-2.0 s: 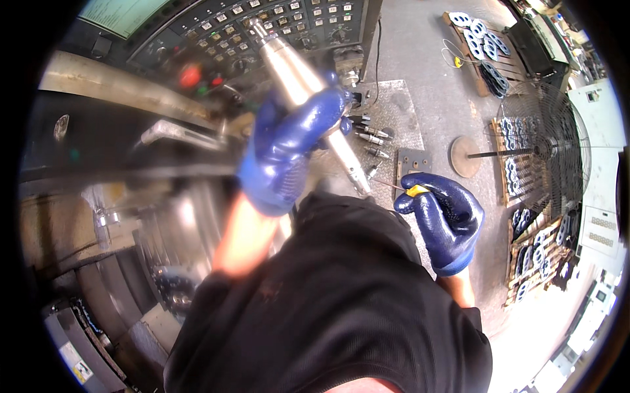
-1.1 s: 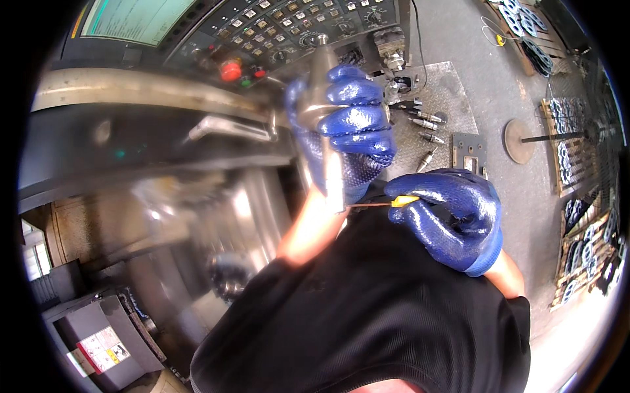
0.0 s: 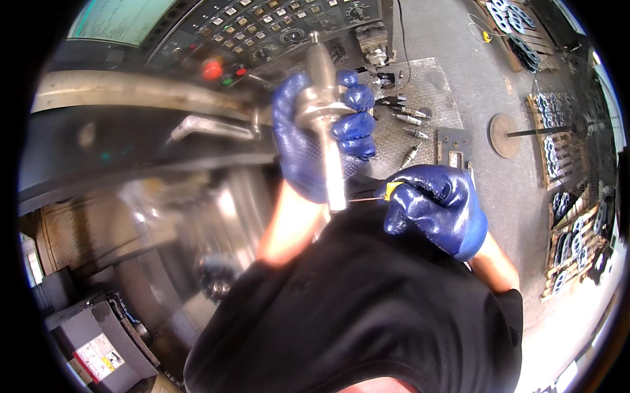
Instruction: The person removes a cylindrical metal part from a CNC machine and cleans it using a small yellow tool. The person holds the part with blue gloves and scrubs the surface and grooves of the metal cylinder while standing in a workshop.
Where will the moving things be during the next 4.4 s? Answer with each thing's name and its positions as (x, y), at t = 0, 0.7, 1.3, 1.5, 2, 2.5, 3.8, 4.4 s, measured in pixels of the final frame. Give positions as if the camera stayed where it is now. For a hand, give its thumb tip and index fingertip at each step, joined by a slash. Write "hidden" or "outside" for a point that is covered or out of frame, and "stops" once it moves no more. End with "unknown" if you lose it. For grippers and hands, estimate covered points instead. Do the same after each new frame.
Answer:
tapered steel CNC tool holder: (324, 113) (338, 120) (337, 122) (343, 120) (352, 122) (360, 121) (328, 119) (331, 118)
small yellow-handled Torx key: (391, 192) (417, 200) (404, 206) (402, 211) (418, 195) (427, 195) (376, 210) (399, 213)
left hand: (289, 84)/(343, 80) (303, 86)/(347, 89) (300, 100)/(339, 97) (309, 87)/(345, 90) (276, 97)/(354, 84) (266, 105)/(360, 88) (286, 88)/(331, 82) (291, 80)/(355, 82)
right hand: (398, 201)/(389, 198) (425, 207)/(414, 180) (418, 210)/(404, 188) (417, 213)/(401, 190) (429, 206)/(408, 178) (433, 205)/(421, 179) (413, 224)/(388, 192) (409, 227)/(395, 195)

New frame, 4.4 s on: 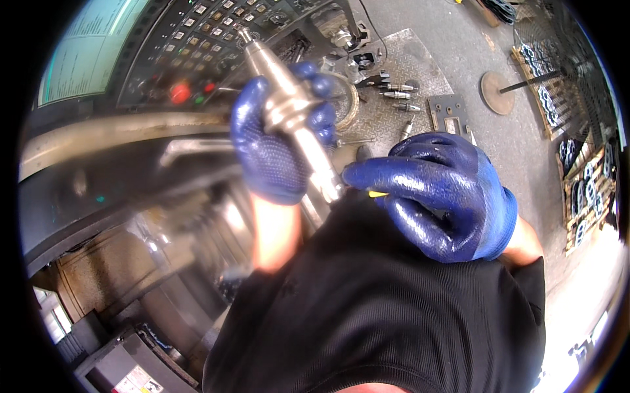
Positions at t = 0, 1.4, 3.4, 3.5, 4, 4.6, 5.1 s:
tapered steel CNC tool holder: (290, 110) (295, 108) (302, 104) (303, 104) (285, 105) (257, 119) (256, 116)
small yellow-handled Torx key: (375, 194) (381, 169) (382, 158) (380, 160) (370, 177) (364, 184) (367, 179)
left hand: (240, 84)/(307, 67) (251, 77)/(305, 67) (258, 87)/(288, 78) (256, 88)/(288, 77) (241, 84)/(293, 65) (204, 123)/(242, 80) (201, 114)/(255, 69)
right hand: (392, 206)/(363, 175) (398, 173)/(377, 148) (398, 162)/(380, 141) (397, 164)/(379, 141) (383, 181)/(365, 155) (374, 207)/(372, 168) (380, 195)/(369, 160)

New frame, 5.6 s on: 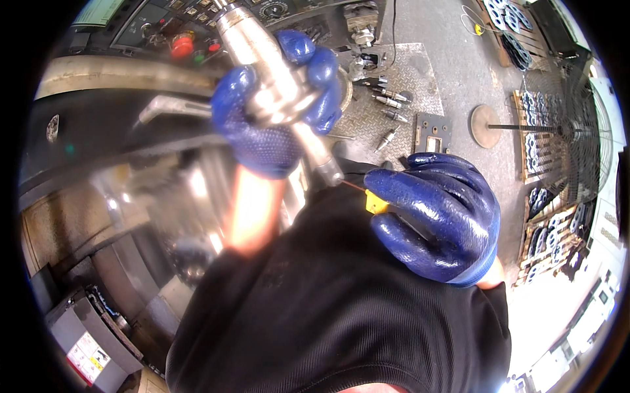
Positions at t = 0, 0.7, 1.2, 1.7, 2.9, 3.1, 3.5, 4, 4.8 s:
tapered steel CNC tool holder: (281, 98) (286, 99) (285, 100) (285, 95) (318, 91) stops
small yellow-handled Torx key: (374, 200) (370, 206) (370, 205) (373, 202) (389, 167) (391, 166) (395, 161) (392, 171) (386, 190)
left hand: (227, 69)/(280, 44) (225, 75)/(306, 48) (233, 72)/(295, 50) (224, 69)/(288, 44) (284, 59)/(317, 61) (280, 62)/(321, 60) (303, 58)/(301, 81) (282, 59)/(322, 60) (272, 70)/(325, 63)
right hand: (377, 215)/(379, 179) (373, 219)/(377, 189) (378, 217)/(376, 190) (390, 210)/(376, 182) (404, 177)/(399, 150) (404, 173)/(398, 147) (402, 172)/(397, 141) (402, 183)/(388, 154) (397, 203)/(375, 172)

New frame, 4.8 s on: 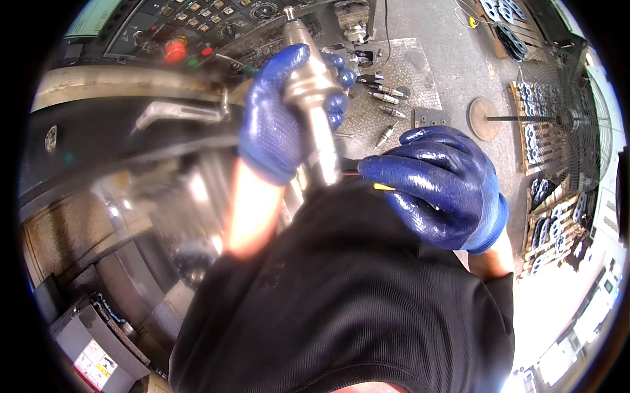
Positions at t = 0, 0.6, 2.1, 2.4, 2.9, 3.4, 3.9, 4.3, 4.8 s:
tapered steel CNC tool holder: (311, 88) (306, 89) (290, 100) (261, 102) (244, 109) (249, 111) (252, 115) (255, 107) (280, 104)
small yellow-handled Torx key: (381, 186) (385, 166) (405, 167) (372, 183) (346, 196) (345, 195) (349, 192) (376, 176) (368, 193)
left hand: (262, 71)/(316, 61) (272, 59)/(317, 59) (255, 66)/(299, 63) (220, 78)/(278, 59) (214, 94)/(244, 78) (204, 93)/(245, 80) (212, 94)/(261, 76) (212, 80)/(265, 65) (226, 85)/(269, 83)
right hand: (393, 198)/(368, 167) (392, 177)/(373, 143) (415, 179)/(408, 152) (384, 190)/(371, 167) (361, 204)/(343, 178) (359, 206)/(340, 183) (360, 197)/(341, 185) (385, 184)/(372, 166) (377, 199)/(364, 178)

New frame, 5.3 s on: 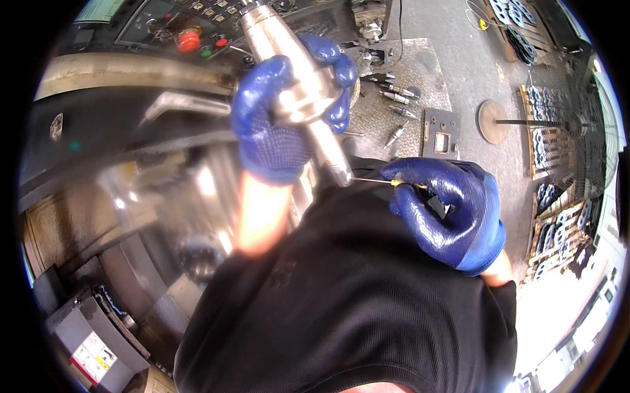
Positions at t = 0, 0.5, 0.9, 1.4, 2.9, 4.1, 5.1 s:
tapered steel CNC tool holder: (306, 96) (315, 102) (316, 97) (314, 94) (478, 220) (432, 172) (497, 222)
small yellow-handled Torx key: (395, 182) (392, 168) (395, 169) (396, 169) (445, 157) (490, 233) (501, 230)
left hand: (274, 83)/(291, 70) (286, 91)/(297, 73) (283, 83)/(298, 65) (282, 80)/(298, 65) (487, 203)/(495, 184) (431, 136)/(449, 156) (501, 202)/(498, 212)
right hand: (404, 193)/(395, 170) (411, 179)/(392, 153) (398, 188)/(387, 162) (403, 185)/(388, 159) (428, 212)/(439, 166) (462, 254)/(478, 231) (501, 236)/(499, 232)

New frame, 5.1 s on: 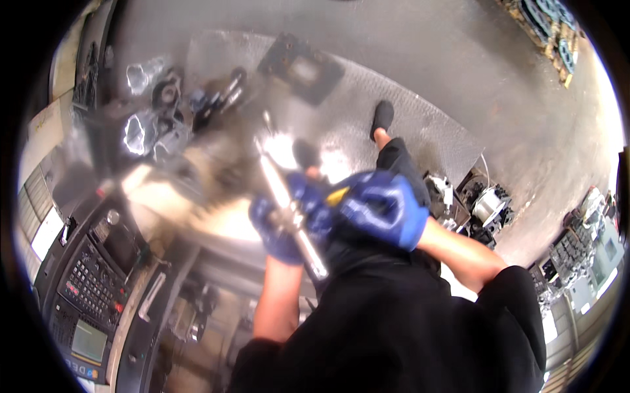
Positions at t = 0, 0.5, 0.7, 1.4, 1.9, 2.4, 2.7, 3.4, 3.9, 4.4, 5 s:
tapered steel CNC tool holder: (290, 216) (327, 103) (322, 85) (332, 61) (312, 59) (307, 60) (311, 63) (291, 65) (296, 65) (299, 65) (305, 65)
small yellow-handled Torx key: (337, 196) (363, 85) (360, 82) (350, 75) (344, 70) (340, 74) (338, 76) (332, 80) (332, 81) (328, 83) (335, 79)
left hand: (254, 196)/(289, 188) (313, 95)/(324, 94) (315, 79)/(324, 79) (339, 60)/(340, 55) (308, 54)/(311, 48) (301, 59)/(303, 51) (300, 68)/(298, 56) (274, 65)/(289, 56) (279, 71)/(286, 65) (282, 69)/(282, 64) (291, 81)/(289, 64)
right hand: (343, 208)/(341, 197) (371, 88)/(365, 79) (365, 81)/(356, 75) (341, 81)/(339, 84) (344, 78)/(341, 69) (337, 80)/(334, 78) (336, 87)/(335, 79) (343, 84)/(334, 76) (343, 86)/(333, 77) (348, 91)/(332, 79) (337, 81)/(330, 77)

